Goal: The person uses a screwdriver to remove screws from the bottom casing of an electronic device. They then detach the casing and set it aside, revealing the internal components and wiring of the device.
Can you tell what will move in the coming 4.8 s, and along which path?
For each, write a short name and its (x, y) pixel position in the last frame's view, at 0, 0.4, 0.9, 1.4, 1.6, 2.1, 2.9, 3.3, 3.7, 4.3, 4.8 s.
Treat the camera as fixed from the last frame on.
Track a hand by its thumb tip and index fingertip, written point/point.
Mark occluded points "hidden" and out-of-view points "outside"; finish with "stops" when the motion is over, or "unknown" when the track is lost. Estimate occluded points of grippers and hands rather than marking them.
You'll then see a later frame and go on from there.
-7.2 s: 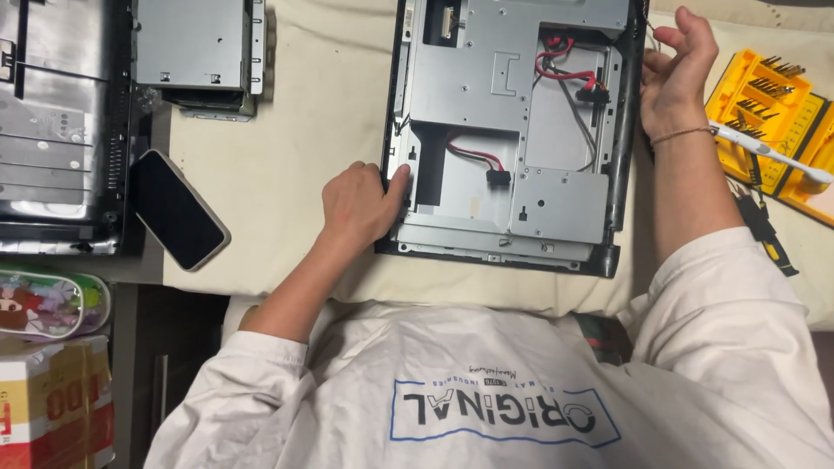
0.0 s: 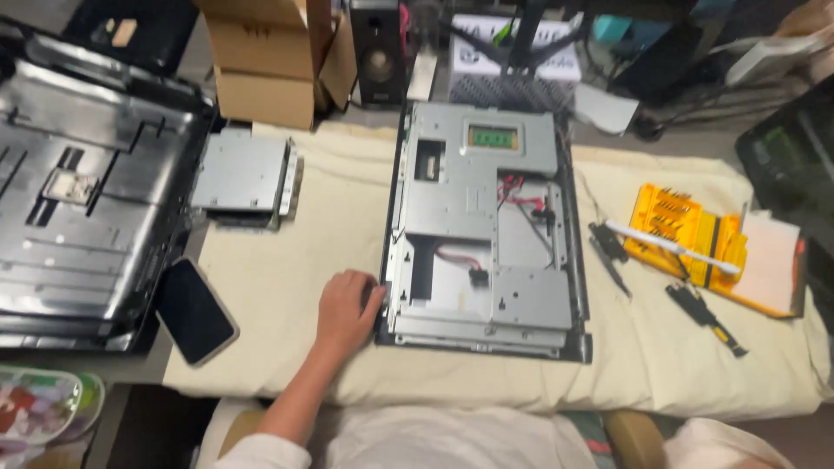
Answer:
yellow and black metal pry tool: hidden (684, 269) (684, 269) (684, 269) (684, 269) (684, 269) (684, 269) (684, 269) (684, 269) (707, 266) (701, 324)
left hand: (383, 287)/(373, 287) (409, 323)/(399, 310) (427, 344)/(374, 277) (424, 337)/(369, 264) (424, 338)/(373, 264) (425, 340)/(396, 281) (444, 354)/(446, 351) (536, 354)/(537, 348) (532, 348)/(541, 346) (521, 350)/(533, 348) (526, 358)/(540, 343)

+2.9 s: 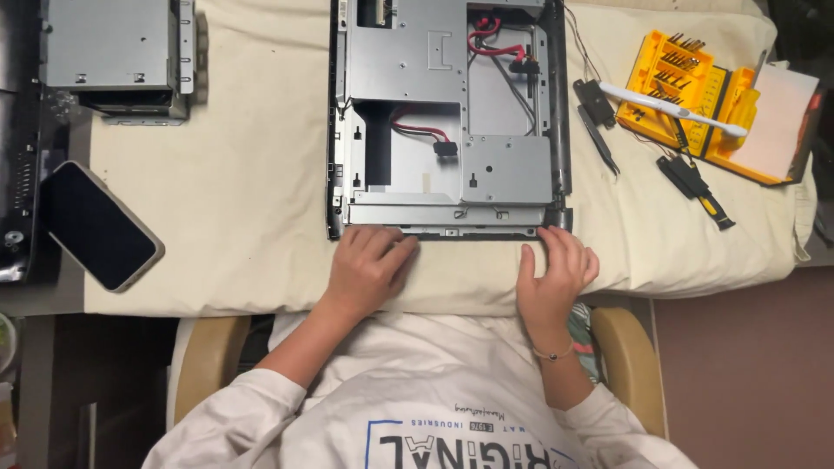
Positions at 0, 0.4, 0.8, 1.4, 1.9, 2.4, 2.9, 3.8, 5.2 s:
yellow and black metal pry tool: (682, 135) (682, 135) (682, 135) (710, 127) (701, 189) (642, 251) (562, 266) (533, 275) (600, 217)
left hand: (412, 248)/(414, 244) (513, 240)/(515, 233) (509, 234)/(519, 231) (497, 236)/(511, 233) (502, 244)/(518, 227) (543, 289)/(523, 229) (516, 296)/(523, 231) (499, 249)/(502, 239) (370, 237)/(350, 196)
right hand: (523, 246)/(534, 233) (540, 240)/(545, 230) (727, 172)/(740, 160) (728, 145)/(726, 145) (703, 188)/(712, 195) (632, 242)/(624, 229) (530, 244)/(535, 243) (537, 262)/(518, 237) (394, 251)/(386, 238)

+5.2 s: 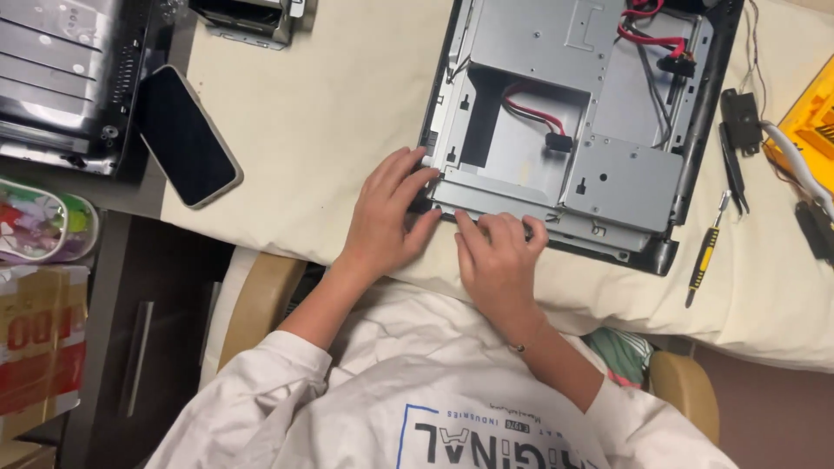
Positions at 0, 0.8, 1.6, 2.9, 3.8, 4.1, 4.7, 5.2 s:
left hand: (443, 214)/(435, 167) (451, 209)/(435, 147) (468, 209)/(473, 161) (536, 152)/(480, 176) (519, 139)/(491, 182) (516, 143)/(491, 185) (507, 141)/(482, 158) (507, 146)/(492, 179)
right hand: (464, 235)/(460, 220) (517, 255)/(526, 242) (504, 258)/(505, 232) (466, 246)/(450, 217) (619, 270)/(618, 272) (613, 253)/(616, 265) (607, 254)/(615, 272) (561, 256)/(584, 243)

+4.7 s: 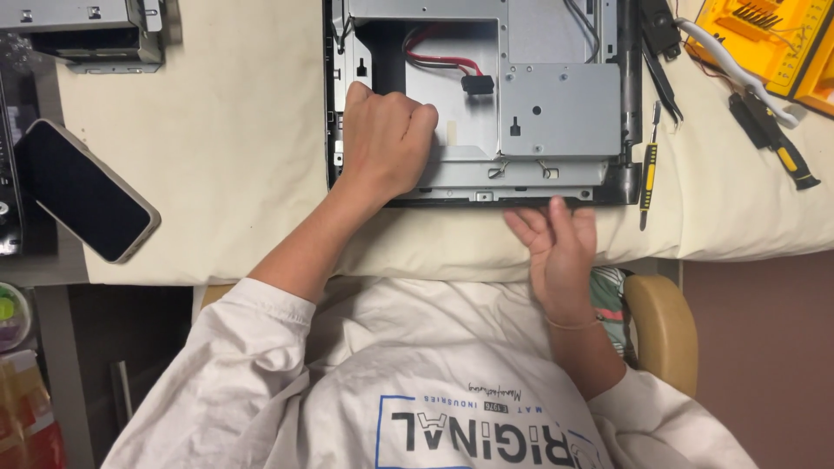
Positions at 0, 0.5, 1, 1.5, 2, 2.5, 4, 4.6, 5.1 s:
opened computer chassis with metal plate and black frame: (483, 13) (486, 11) (484, 5) outside (480, 4) stops
black tweezers: (662, 81) (662, 81) (662, 81) (662, 81) (662, 81) (662, 81) (375, 233) hidden hidden
left hand: (417, 111)/(395, 136) (422, 115)/(417, 153) (425, 118)/(420, 157) (443, 127)/(433, 162) (432, 136)/(423, 168) (442, 159)/(425, 171) (449, 114)/(427, 150) (452, 107)/(426, 144) (445, 115)/(421, 149)
right hand: (554, 200)/(567, 215) (517, 209)/(537, 190) (525, 213)/(538, 192) (524, 204)/(536, 210) (567, 220)/(564, 231) (669, 103)/(677, 99) (424, 250)/(397, 227) (409, 230)/(393, 217) (397, 218)/(407, 226)

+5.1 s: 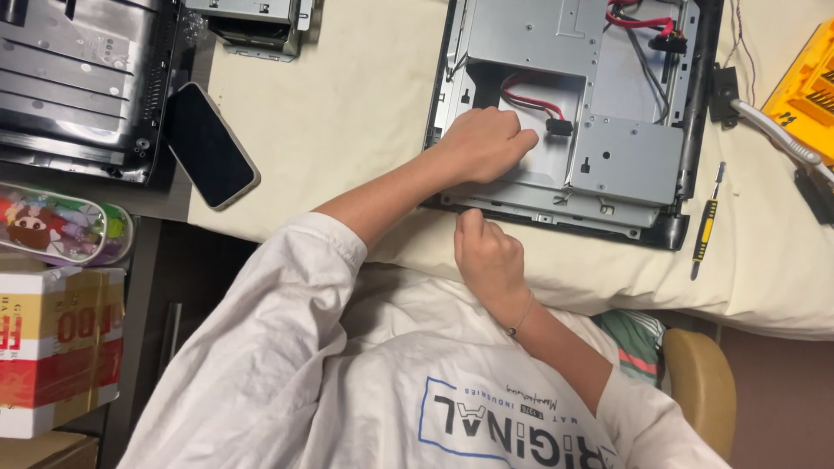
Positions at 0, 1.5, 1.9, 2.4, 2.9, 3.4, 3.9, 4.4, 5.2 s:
opened computer chassis with metal plate and black frame: (580, 48) (575, 37) (568, 38) (509, 63) (511, 61) (511, 66) (516, 65) stops
left hand: (528, 135)/(499, 161) (431, 134)/(455, 112) (399, 153)/(398, 119) (334, 125)/(320, 77) (479, 214)/(484, 138) (506, 237)/(541, 170) (510, 237)/(547, 168) stops
right hand: (463, 219)/(471, 227) (691, 190)/(697, 182) (664, 198)/(657, 202) (563, 235)/(555, 252) (560, 232)/(555, 251) (556, 236)/(551, 251) (552, 238)/(558, 257) (522, 276)/(528, 239) (522, 287)/(529, 241)

